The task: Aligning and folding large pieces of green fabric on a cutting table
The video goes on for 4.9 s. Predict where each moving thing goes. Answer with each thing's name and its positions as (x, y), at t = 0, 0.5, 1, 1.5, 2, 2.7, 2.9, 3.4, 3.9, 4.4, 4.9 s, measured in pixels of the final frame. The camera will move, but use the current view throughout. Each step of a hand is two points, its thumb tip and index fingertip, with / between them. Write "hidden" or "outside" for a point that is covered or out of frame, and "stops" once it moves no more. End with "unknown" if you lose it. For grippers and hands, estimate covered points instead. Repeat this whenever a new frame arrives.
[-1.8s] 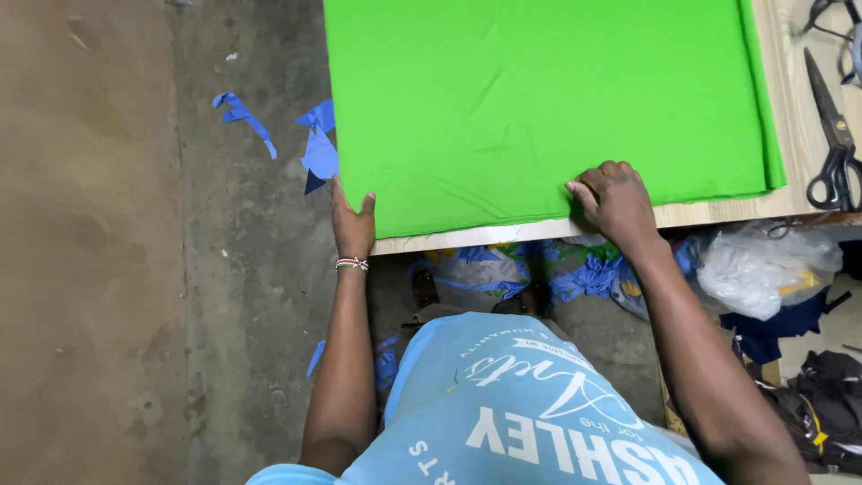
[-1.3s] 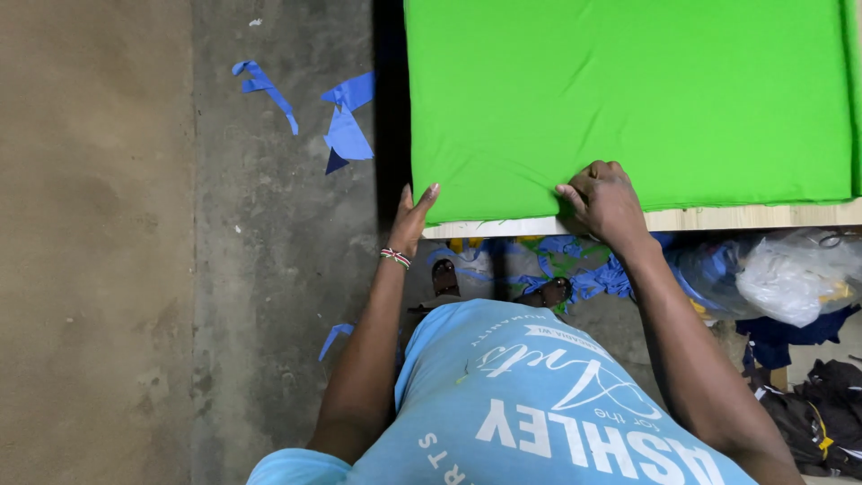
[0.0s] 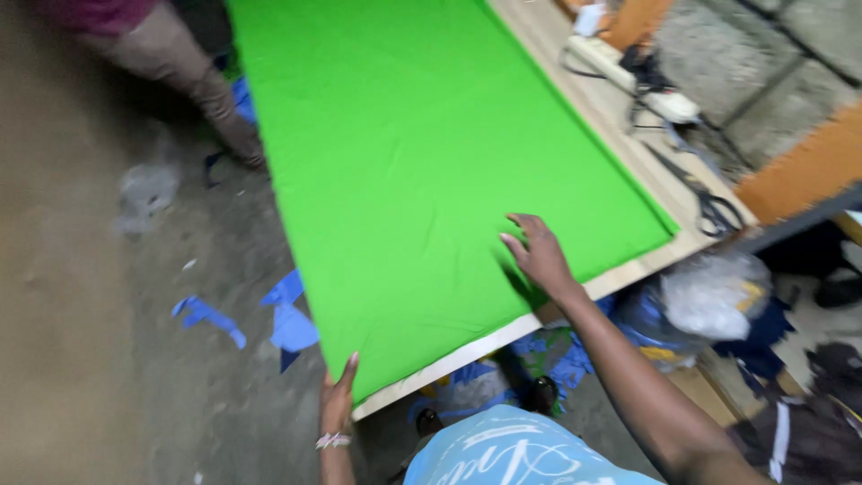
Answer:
left hand: (352, 358)/(333, 356) (352, 359)/(332, 361) (354, 358)/(345, 353) (362, 359)/(352, 353) (362, 377)/(329, 364) (300, 299)/(298, 296) (331, 304)/(325, 298) (336, 304)/(328, 298) (333, 306)/(325, 298) (331, 304)/(312, 301) (336, 305)/(313, 304)
right hand: (499, 239)/(504, 218) (581, 258)/(612, 243) (574, 287)/(603, 275) (581, 279)/(610, 270) (550, 255)/(570, 246) (297, 320)/(301, 302) (313, 302)/(320, 283) (342, 249)/(350, 235) (360, 240)/(369, 232) (455, 244)/(479, 228) (455, 260)/(496, 263)

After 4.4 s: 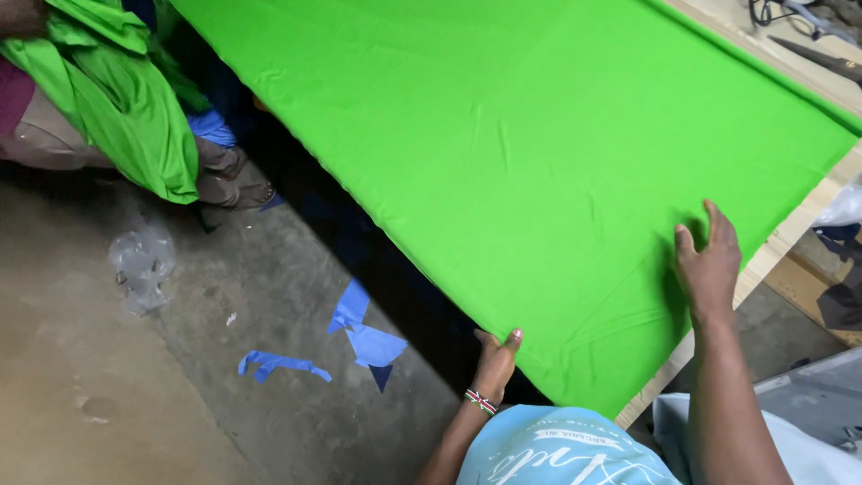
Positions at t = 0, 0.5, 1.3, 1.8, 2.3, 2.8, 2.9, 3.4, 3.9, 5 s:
left hand: (518, 330)/(476, 329) (517, 328)/(474, 331) (514, 322)/(497, 313) (528, 320)/(494, 311) (506, 304)/(507, 304) (444, 260)/(427, 275) (446, 261)/(424, 280) (449, 266)/(427, 280) (524, 286)/(495, 250) (563, 328)/(535, 288)
right hand: (682, 229)/(708, 202) (692, 248)/(728, 235) (665, 286)/(711, 268) (709, 318)/(730, 317) (695, 312)/(711, 308) (703, 316)/(711, 313) (702, 316)/(717, 317) (709, 312)/(729, 318) (649, 244)/(692, 212) (627, 250)/(652, 229)

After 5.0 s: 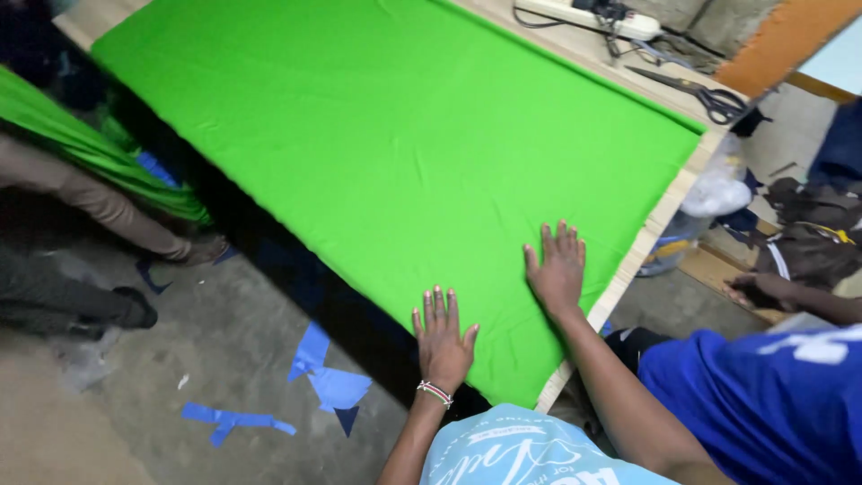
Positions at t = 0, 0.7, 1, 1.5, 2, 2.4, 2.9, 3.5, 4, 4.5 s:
large green fabric sheet with a dark spot: (88, 148) (88, 148) (88, 148) (395, 308) (374, 299) (313, 326) outside (297, 402) (301, 361) (296, 376)
left hand: (479, 324)/(452, 291) (480, 323)/(450, 291) (460, 322)/(427, 304) (453, 380)/(454, 328) (461, 483)/(469, 385) outside/(530, 484) outside outside outside outside/(446, 484)
right hand: (527, 248)/(545, 228) (532, 247)/(551, 224) (535, 254)/(547, 229) (471, 246)/(429, 286) (472, 318)/(445, 300) (462, 408)/(450, 363) (526, 455)/(517, 455) outside/(498, 443) outside/(543, 480) (453, 471)/(449, 478)

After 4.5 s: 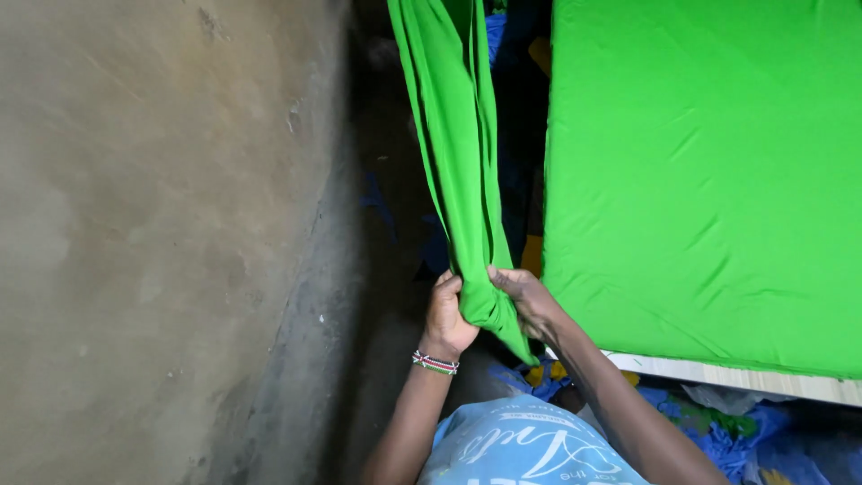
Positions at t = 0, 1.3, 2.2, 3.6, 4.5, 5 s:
large green fabric sheet with a dark spot: (458, 162) (455, 176) (488, 160) (466, 209) (447, 212) (207, 216)
left hand: (476, 278)/(475, 260) (482, 257)/(472, 248) (497, 275)/(493, 289) (474, 307)/(480, 304) (414, 281)/(421, 284) unknown
right hand: (481, 269)/(472, 276) (486, 302)/(490, 302) (506, 300)/(511, 301) (482, 320)/(481, 316) (488, 290)/(489, 286) (452, 344)/(438, 345)

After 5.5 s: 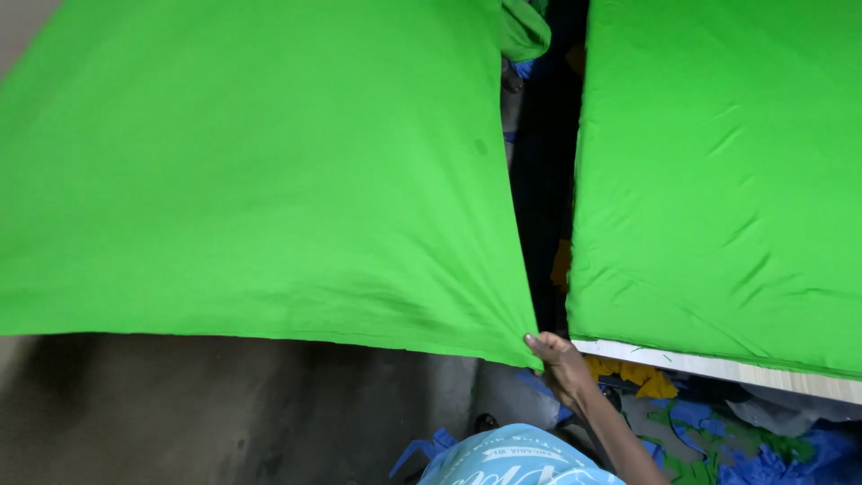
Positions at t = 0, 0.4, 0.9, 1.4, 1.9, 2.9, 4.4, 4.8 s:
large green fabric sheet with a dark spot: (276, 175) (483, 194) (779, 158) outside outside outside outside outside
left hand: (22, 330)/(21, 333) (243, 328)/(243, 323) (402, 314)/(406, 317) (515, 309)/(509, 303) (542, 301)/(536, 296) (552, 319)/(551, 316) (528, 339)/(527, 333) (539, 335)/(536, 334)
right hand: (528, 336)/(540, 350) (743, 314)/(751, 332) outside outside outside outside outside outside

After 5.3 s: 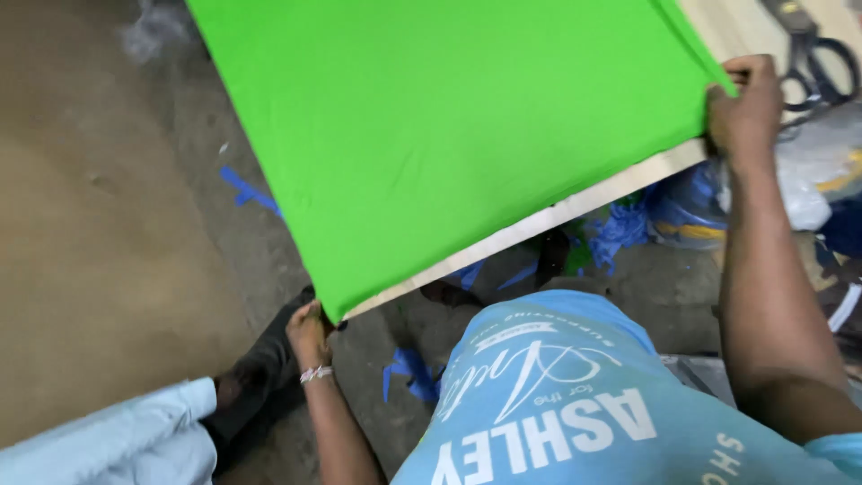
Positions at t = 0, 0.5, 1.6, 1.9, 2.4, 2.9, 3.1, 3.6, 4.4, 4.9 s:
large green fabric sheet with a dark spot: (458, 115) (444, 127) (429, 40) (417, 23) (405, 87) (405, 87) (405, 87) (405, 87) (405, 87) (312, 97)
left hand: (316, 304)/(317, 311) (363, 241)/(336, 217) (371, 241)/(344, 214) (370, 240)/(343, 214) (335, 254)/(305, 242) (334, 254)/(304, 242) (333, 253)/(303, 242) (332, 254)/(301, 245) (336, 253)/(301, 245) (312, 242)/(321, 226)
right hand: (716, 89)/(730, 68) (731, 91)/(732, 63) (627, 109)/(664, 60) (638, 107)/(674, 63) (653, 109)/(663, 78) (656, 107)/(661, 81) (655, 105)/(660, 81) (655, 108)/(658, 83) (660, 105)/(661, 84) (645, 137)/(661, 112)

